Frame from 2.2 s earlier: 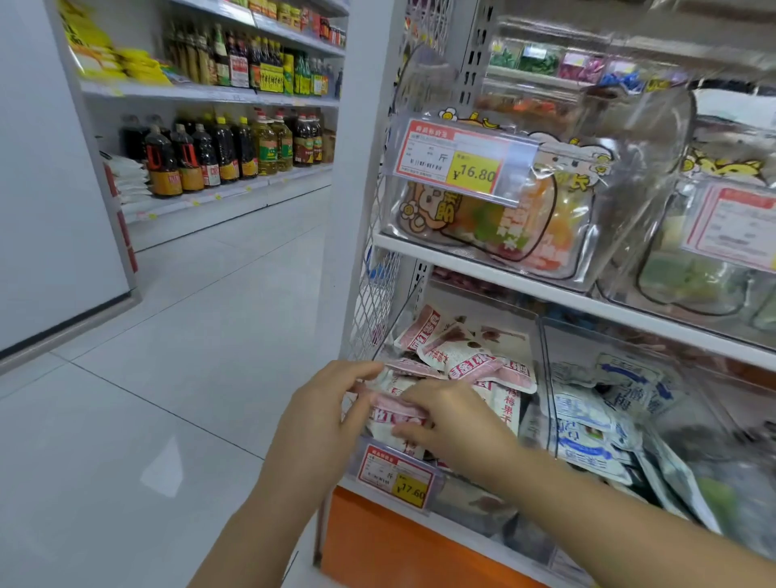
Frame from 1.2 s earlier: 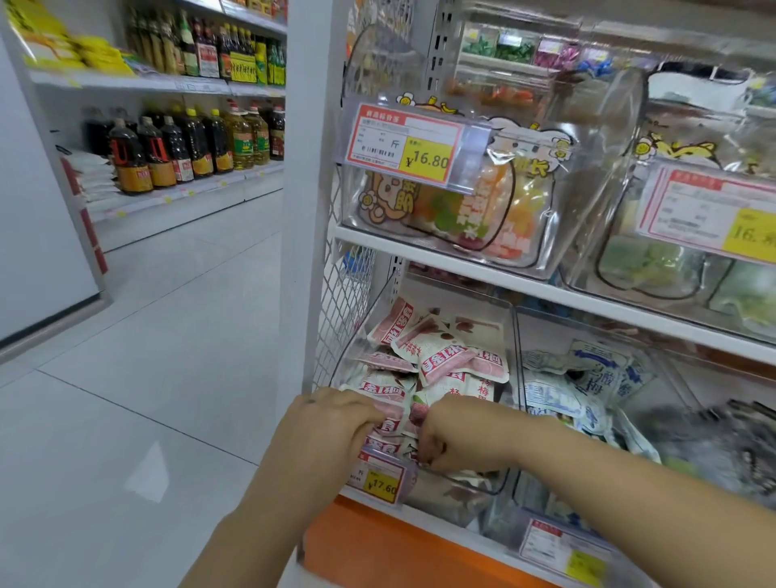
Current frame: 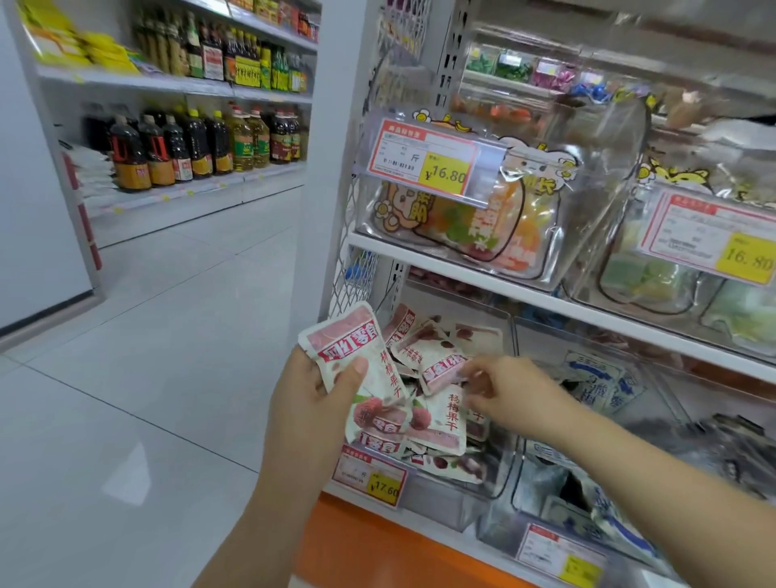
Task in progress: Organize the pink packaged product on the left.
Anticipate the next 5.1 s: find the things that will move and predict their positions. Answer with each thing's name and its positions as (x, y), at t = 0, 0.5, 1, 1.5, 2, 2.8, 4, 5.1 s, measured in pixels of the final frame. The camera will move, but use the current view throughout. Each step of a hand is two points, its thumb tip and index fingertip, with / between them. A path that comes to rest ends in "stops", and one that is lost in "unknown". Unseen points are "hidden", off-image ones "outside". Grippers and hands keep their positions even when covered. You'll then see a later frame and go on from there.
pink and white dried bayberry packet: (355, 367) (346, 362) (362, 358) (363, 357) (353, 353) (348, 352) (351, 353) (365, 347)
pink and white dried bayberry packet: (436, 364) (432, 350) (455, 448) (436, 438) (452, 463) stops
pink and white dried bayberry packet: (441, 418) (441, 418) (441, 418) (441, 418) (424, 396) (454, 421) (456, 376) (456, 376)
left hand: (362, 359)/(354, 341) (346, 353)/(341, 339) (361, 356)/(363, 338) (364, 354)/(363, 341) (352, 348)/(353, 332) (349, 349)/(348, 332) (354, 348)/(354, 337) (366, 350)/(368, 332)
right hand: (465, 396)/(454, 377) (433, 353)/(444, 333) (454, 421)/(450, 424) (444, 410)/(421, 413) (437, 432)/(407, 368) (449, 431)/(428, 372) (459, 444)/(444, 457) (451, 416)/(459, 417)

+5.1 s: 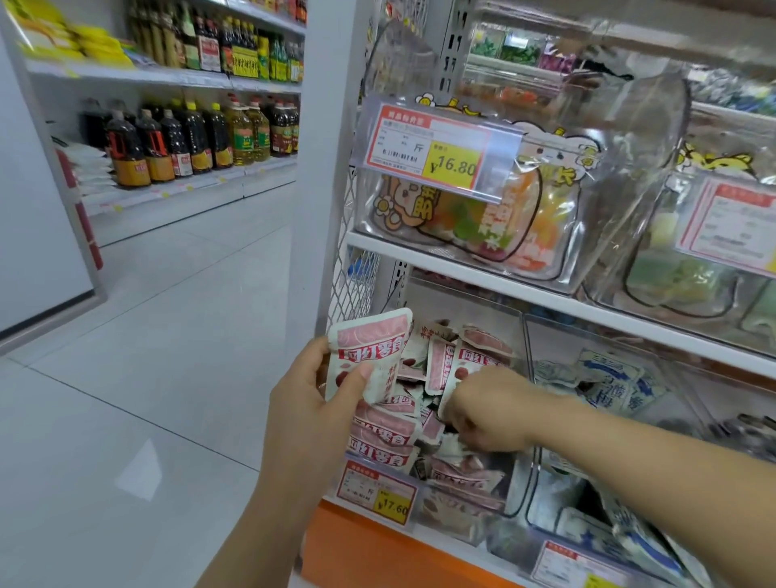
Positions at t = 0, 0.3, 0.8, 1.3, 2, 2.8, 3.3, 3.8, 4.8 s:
pink and white dried bayberry packet: (367, 356) (362, 363) (379, 384) (310, 369) (318, 365) (327, 365) (333, 359) (345, 363) (346, 364)
pink and white dried bayberry packet: (458, 443) (483, 407) (419, 379) (355, 364) (360, 360) (369, 361) (374, 356) (388, 360) (388, 360)
pink and white dried bayberry packet: hidden hidden hidden hidden hidden (438, 443) (457, 433) (481, 410) (470, 450)
left hand: (368, 360)/(370, 340) (361, 361)/(362, 344) (433, 393)/(417, 348) (360, 394)/(333, 341) (366, 396)/(349, 348) (373, 394)/(355, 343) (376, 391)/(357, 337) (389, 393)/(366, 339) (391, 390)/(366, 335)
right hand: (460, 424)/(468, 425) (492, 402)/(525, 405) (438, 392)/(409, 389) (453, 462)/(457, 460) (458, 497)/(433, 440) (460, 497)/(436, 449) (449, 453)/(460, 433) (474, 395)/(476, 394) (450, 447)/(472, 442)

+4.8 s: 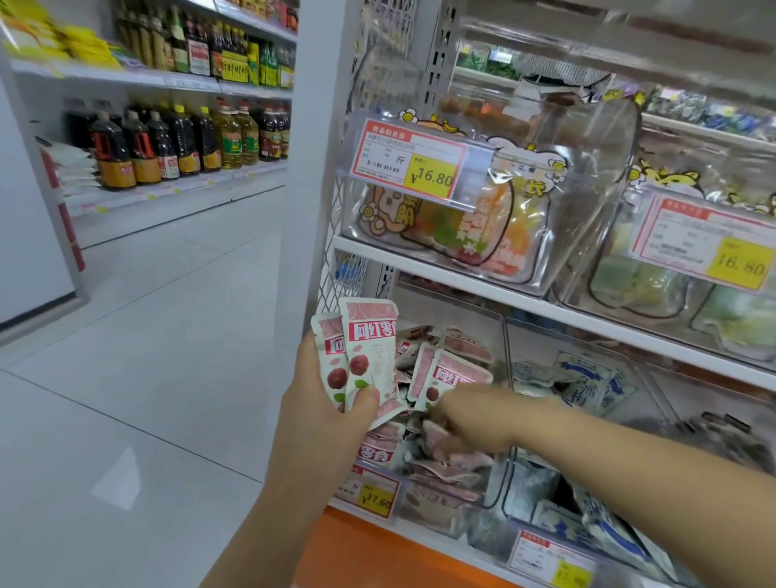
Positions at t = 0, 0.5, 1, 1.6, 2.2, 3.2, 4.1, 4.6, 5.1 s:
pink and white dried bayberry packet: (332, 361) (417, 365) (453, 382) (443, 419) (444, 443) stops
pink and white dried bayberry packet: (372, 358) (460, 364) (487, 407) (451, 414) hidden (443, 421) stops
pink and white dried bayberry packet: (452, 378) (452, 378) (452, 378) (452, 378) (452, 378) (419, 383) (302, 340) (319, 341) (398, 373)
pink and white dried bayberry packet: (451, 446) (446, 461) stops
pink and white dried bayberry packet: hidden hidden hidden (421, 353) (421, 353) (421, 353) (375, 378) (431, 374) (408, 442)
left hand: (375, 387)/(352, 334) (444, 398)/(445, 342) (472, 413)/(453, 344) (420, 406)/(427, 399) (378, 356)/(387, 368) (371, 365)/(394, 350) (283, 350)/(281, 333) (304, 347)/(304, 323) (392, 415)/(407, 387)
right hand: (432, 443)/(452, 438) (471, 406)/(481, 330) (476, 405)/(478, 385) (456, 431)/(454, 421) (462, 423)/(435, 394) (457, 357)/(457, 361) (374, 401)/(363, 370) (448, 345)/(452, 348) (434, 413)/(430, 404)

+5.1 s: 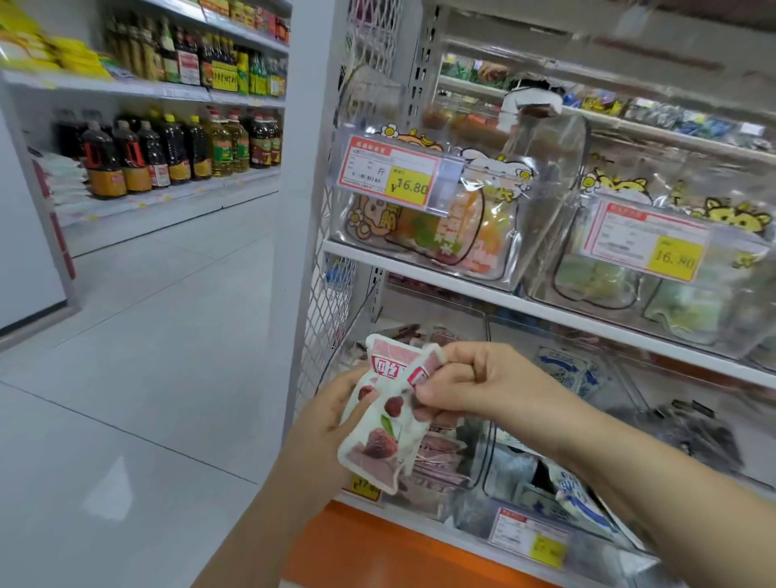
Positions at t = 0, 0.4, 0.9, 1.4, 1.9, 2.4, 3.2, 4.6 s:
pink and white dried bayberry packet: (386, 367) (347, 367) (230, 314) (232, 305) (256, 309) (294, 323) (292, 315) (302, 316)
pink and white dried bayberry packet: (390, 419) (363, 402) (255, 336) (256, 327) (275, 336) (316, 356) (312, 344) (321, 344)
pink and white dried bayberry packet: hidden hidden (360, 391) (359, 374) (382, 364) (448, 375) (374, 350) (359, 415)
left hand: (378, 402)/(392, 377) (379, 414)/(376, 378) (273, 341)/(248, 303) (276, 337)/(259, 308) (290, 348)/(266, 307) (323, 368)/(302, 321) (320, 359)/(300, 315) (327, 360)/(309, 315)
right hand: (414, 396)/(412, 390) (370, 368)/(365, 362) (370, 403)/(348, 374) (367, 374)/(377, 370) (407, 362)/(377, 348) (457, 384)/(442, 368) (377, 332)/(375, 303) (361, 432)/(342, 409)

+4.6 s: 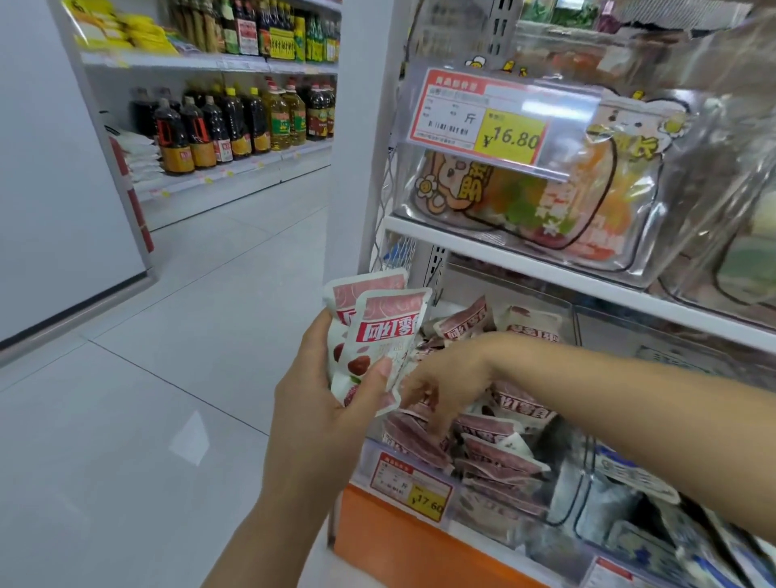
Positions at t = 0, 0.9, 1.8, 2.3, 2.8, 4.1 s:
pink and white dried bayberry packet: (359, 309) (353, 307) (351, 306) (351, 309) (345, 305) (449, 328)
pink and white dried bayberry packet: (381, 348) (372, 341) (374, 338) (376, 340) (372, 338) (460, 358)
pink and white dried bayberry packet: (418, 418) (407, 433) (411, 438) (411, 438) (411, 438) hidden
left hand: (386, 364)/(367, 309) (380, 361)/(362, 308) (379, 359)/(355, 306) (380, 361)/(356, 306) (378, 358)/(355, 306) (450, 366)/(441, 312)
right hand: (422, 439)/(399, 408) (419, 461)/(420, 424) (424, 410)/(420, 409) (448, 423)/(444, 396) (449, 374)/(440, 357) (451, 312)/(439, 341)

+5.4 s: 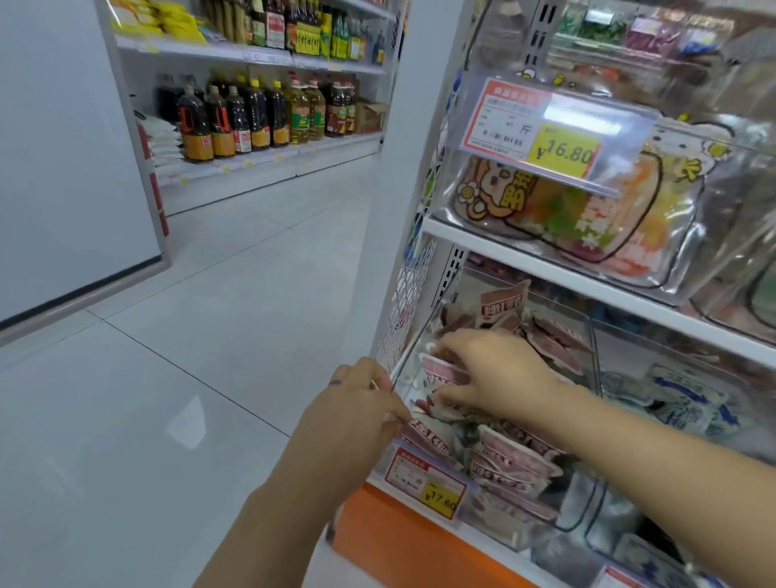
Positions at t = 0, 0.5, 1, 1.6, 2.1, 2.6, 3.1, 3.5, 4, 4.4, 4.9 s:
pink and white dried bayberry packet: (444, 383) (445, 355) (445, 355) (445, 380) (445, 398) (439, 398) (456, 396) (453, 397) (453, 397) (453, 397) hidden
pink and white dried bayberry packet: hidden hidden hidden hidden hidden hidden hidden (447, 355) (454, 361) (458, 357) (449, 387)
left hand: (412, 404)/(422, 396) (407, 408)/(419, 402) (402, 408)/(413, 407) (411, 392)/(423, 384) (423, 403)/(426, 393) (423, 403)/(422, 389) (427, 401)/(418, 399) (431, 402)/(426, 381) (467, 398)/(463, 390) (449, 401)/(454, 402) (449, 402)/(458, 396)
right hand: (430, 385)/(440, 357) (437, 456)/(386, 407) (451, 443)/(410, 392) (426, 397)/(426, 397) (442, 391)/(463, 384) (430, 397)/(446, 394) (434, 395)/(468, 387) (436, 369)/(450, 395) (467, 359)/(480, 368) (468, 339)/(477, 340) (453, 403)/(435, 380)

